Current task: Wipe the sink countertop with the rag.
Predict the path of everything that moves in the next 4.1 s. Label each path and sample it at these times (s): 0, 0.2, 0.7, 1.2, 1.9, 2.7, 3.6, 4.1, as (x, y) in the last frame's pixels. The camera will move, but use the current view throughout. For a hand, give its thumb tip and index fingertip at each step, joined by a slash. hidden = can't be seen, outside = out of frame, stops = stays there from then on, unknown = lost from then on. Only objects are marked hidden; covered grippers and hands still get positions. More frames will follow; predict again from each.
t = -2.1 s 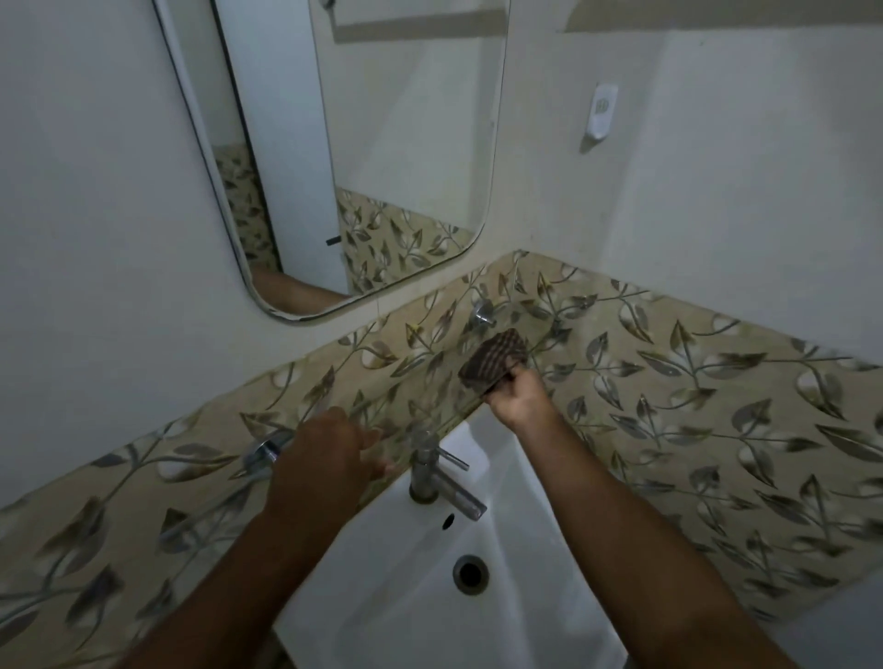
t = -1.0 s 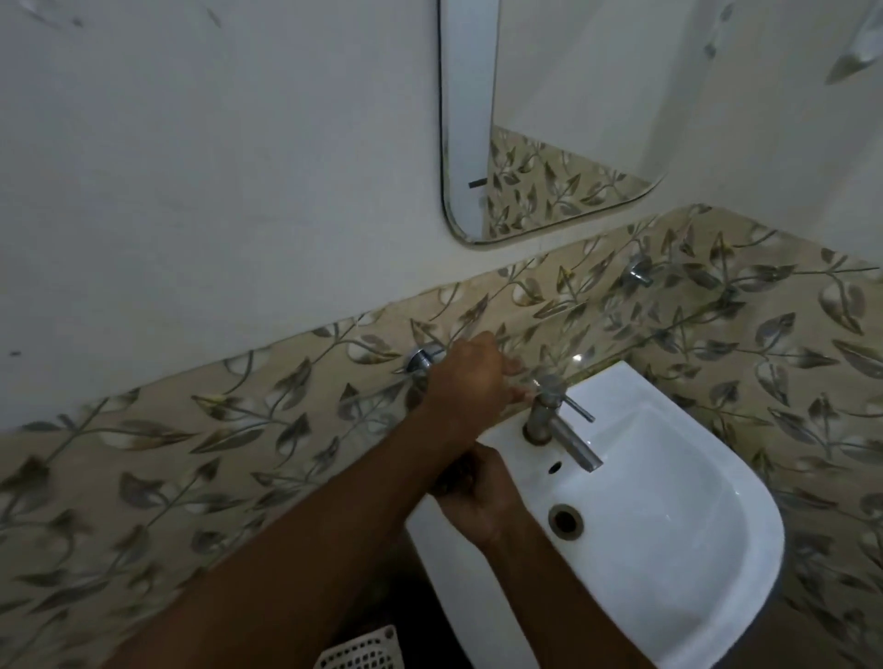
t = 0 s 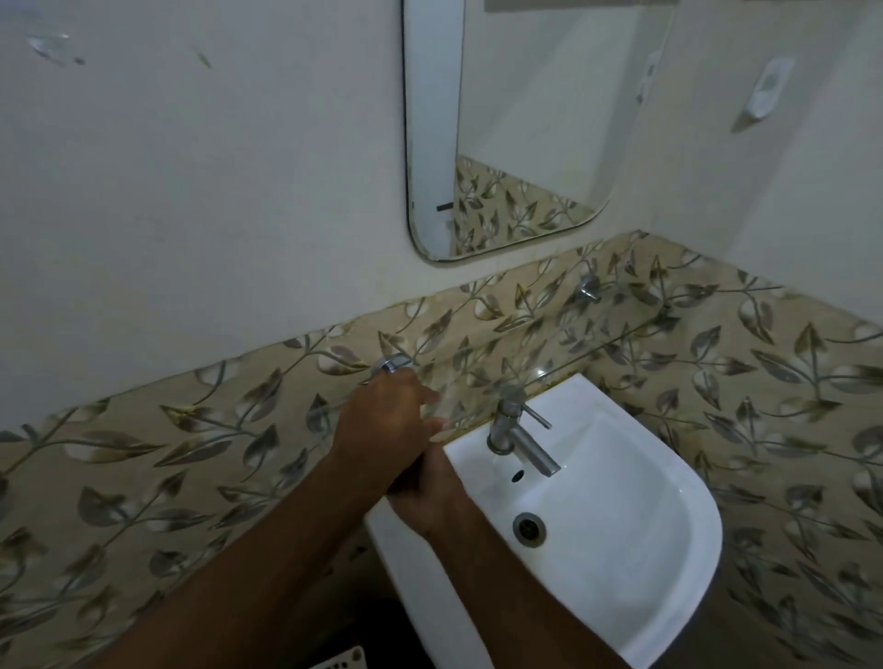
dark brown checkered rag: (406, 479) (399, 491) (543, 359) (635, 320) (500, 357) (373, 487) (387, 474) (379, 497)
left hand: (450, 417)/(434, 388) (450, 420)/(437, 386) (463, 409)/(474, 373) (484, 392)/(489, 367) (476, 406)/(468, 377) (420, 418)/(405, 388) (351, 437)/(343, 406) (330, 481)/(298, 450)
right hand: (411, 423)/(379, 422) (400, 447)/(393, 459) (552, 368)/(538, 360) (631, 331)/(638, 327) (504, 357)/(495, 351) (369, 463)/(354, 454) (406, 468)/(385, 459) (393, 492)/(370, 482)

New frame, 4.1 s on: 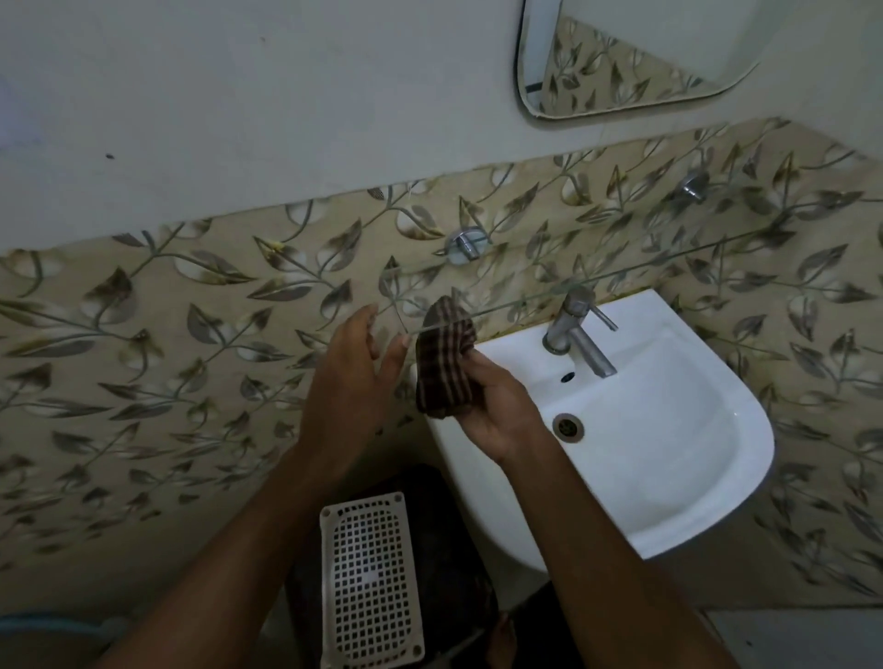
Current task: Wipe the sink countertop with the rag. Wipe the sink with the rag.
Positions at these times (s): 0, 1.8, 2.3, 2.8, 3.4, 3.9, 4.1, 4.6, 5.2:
dark brown checkered rag: (444, 357) (581, 505) (706, 460) (685, 489) (718, 357) (624, 306) (590, 332) (587, 343) (522, 338)
left hand: (403, 331)/(373, 302) (561, 539)/(562, 509) (607, 534)/(611, 500) (665, 495)/(656, 470) (647, 438)/(650, 406) (562, 408)/(562, 379) (550, 402)/(552, 374) (520, 403)/(524, 376) (501, 405)/(498, 379)
right hand: (458, 355)/(436, 343) (576, 534)/(568, 527) (721, 497)/(730, 462) (694, 514)/(693, 498) (734, 384)/(741, 370) (636, 324)/(634, 311) (591, 339)/(586, 323) (594, 356)/(596, 354) (537, 367)/(535, 348)

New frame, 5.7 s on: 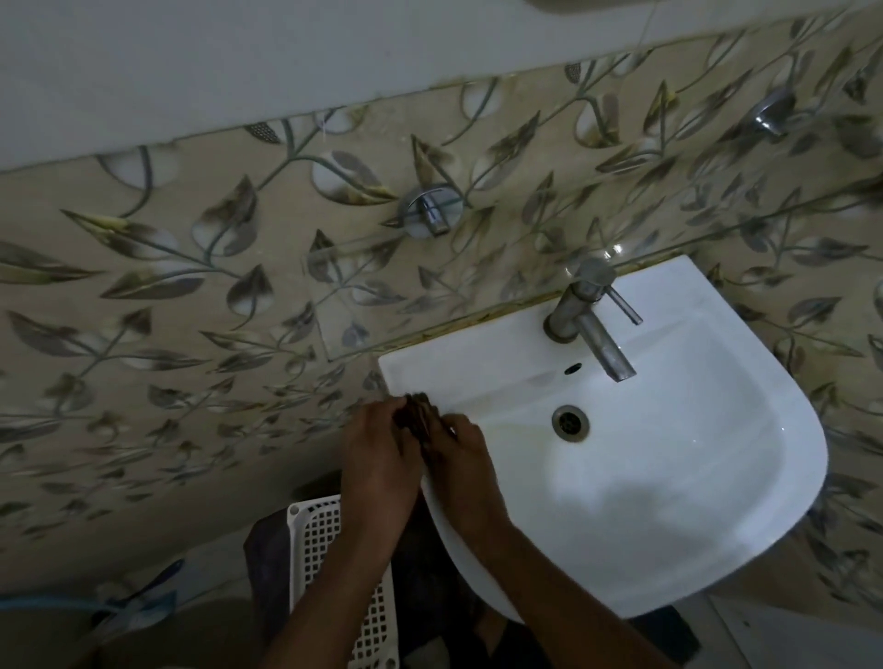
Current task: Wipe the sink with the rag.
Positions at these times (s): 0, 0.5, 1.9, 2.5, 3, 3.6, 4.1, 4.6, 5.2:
dark brown checkered rag: (419, 417) (461, 430) (425, 372) (515, 381) (500, 435) (569, 411) (576, 506) (588, 498) (617, 530)
left hand: (402, 428)/(402, 399) (434, 465)/(441, 440) (450, 404)/(431, 370) (475, 401)/(479, 367) (467, 420)/(480, 404) (495, 456)/(508, 436) (526, 491)/(534, 473) (491, 494)/(503, 476) (525, 509)/(534, 474)
right hand: (415, 443)/(424, 463) (464, 454)/(461, 453) (440, 393)/(433, 384) (514, 396)/(516, 392) (522, 460)/(516, 456) (576, 425)/(575, 413) (602, 512)/(602, 506) (591, 501)/(602, 515) (654, 545)/(644, 525)

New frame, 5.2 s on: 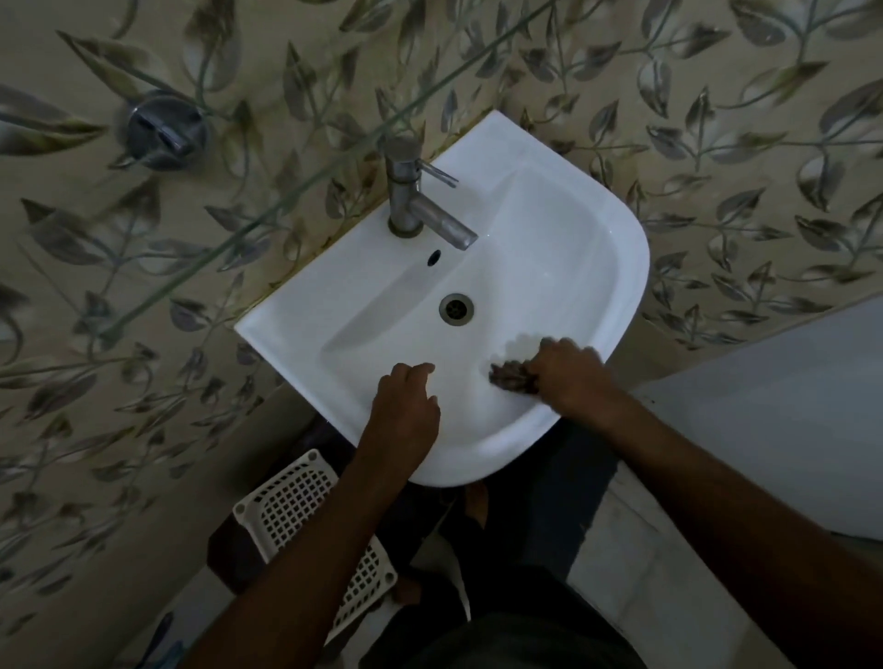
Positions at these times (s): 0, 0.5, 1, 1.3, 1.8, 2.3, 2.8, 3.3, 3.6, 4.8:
dark brown checkered rag: (515, 377) (508, 398) (606, 270) (560, 346) (599, 219) (515, 139) (474, 190) (402, 297) (470, 204) (286, 338)
left hand: (431, 396)/(429, 365) (466, 388)/(470, 361) (543, 355)/(546, 325) (533, 353)/(532, 322) (509, 349)/(507, 320) (464, 329)/(461, 314) (416, 291)/(418, 275) (384, 303)/(388, 291) (367, 320)/(374, 301) (255, 397)/(263, 384)
right hand: (543, 373)/(533, 362) (541, 423)/(516, 387) (627, 298)/(621, 265) (591, 382)/(572, 346) (634, 237)/(615, 216) (544, 147)/(537, 150) (489, 201)/(498, 203) (396, 325)/(393, 329) (458, 245)/(468, 224) (325, 342)/(291, 323)

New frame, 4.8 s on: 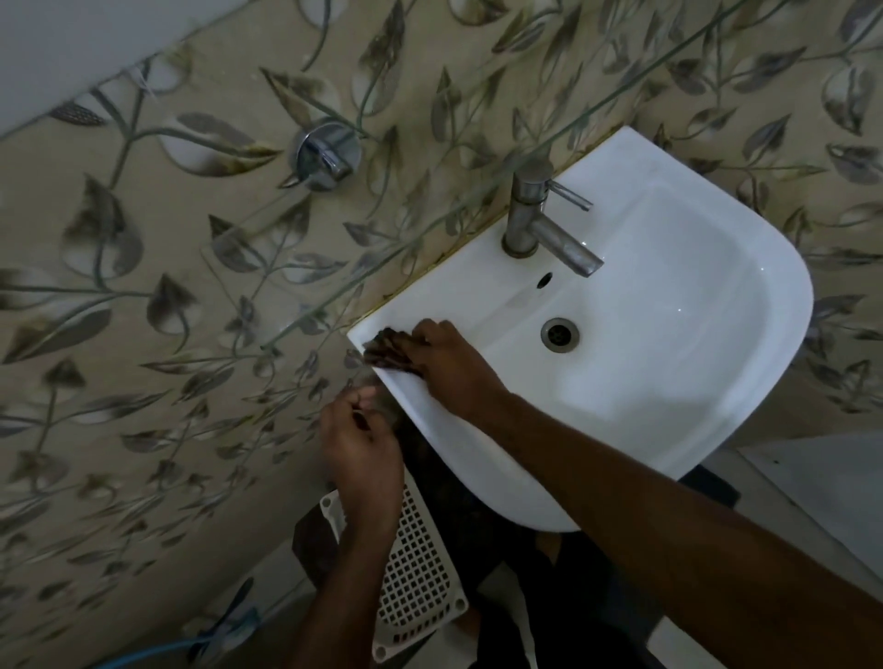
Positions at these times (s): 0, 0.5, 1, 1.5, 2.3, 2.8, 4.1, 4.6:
dark brown checkered rag: (393, 350) (494, 464) (481, 469) (691, 400) (690, 294) (532, 378) (531, 303) (559, 208)
left hand: (364, 406)/(371, 395) (444, 437)/(458, 428) (445, 434)/(452, 424) (519, 456)/(532, 449) (551, 422)/(561, 414) (514, 379)/(519, 360) (499, 333)/(507, 310) (518, 324)/(518, 295)
right hand: (430, 358)/(400, 336) (517, 469)/(517, 471) (496, 481)/(487, 474) (710, 416)/(699, 399) (720, 304)/(715, 296) (533, 388)/(540, 384) (539, 294)/(539, 295) (560, 238)/(569, 218)

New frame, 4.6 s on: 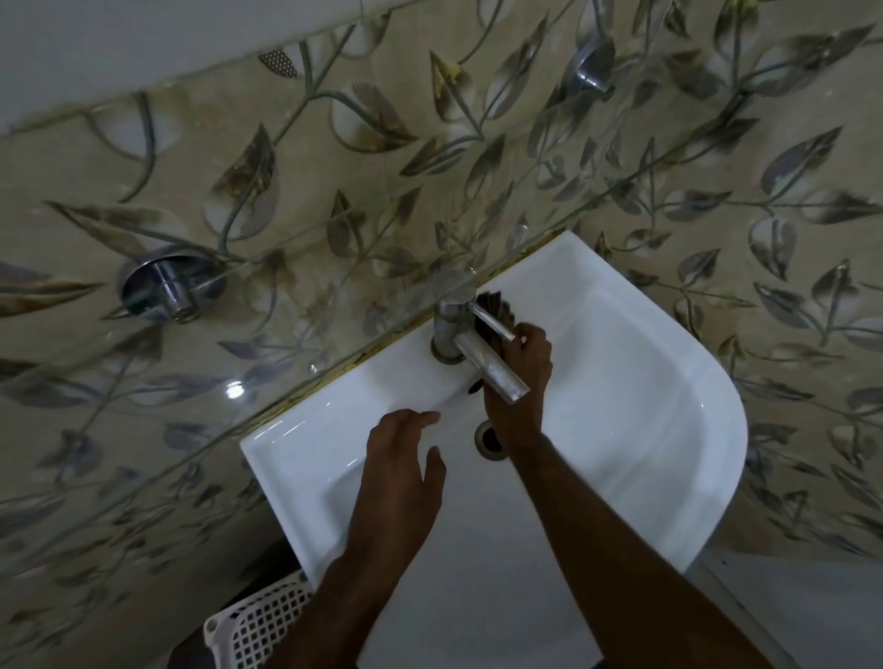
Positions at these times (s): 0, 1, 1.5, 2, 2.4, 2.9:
dark brown checkered rag: (491, 316) (400, 376) (359, 399) (313, 513) (330, 554) (350, 609)
left hand: (436, 449)/(437, 415) (369, 490)/(369, 452) (328, 512)/(319, 467) (281, 547)/(281, 508) (272, 568)/(276, 523) (289, 561)/(290, 515)
right hand: (490, 350)/(502, 327) (423, 430)/(408, 381) (387, 441)/(364, 392) (335, 505)/(320, 504) (359, 557)/(363, 571) (375, 603)/(373, 636)

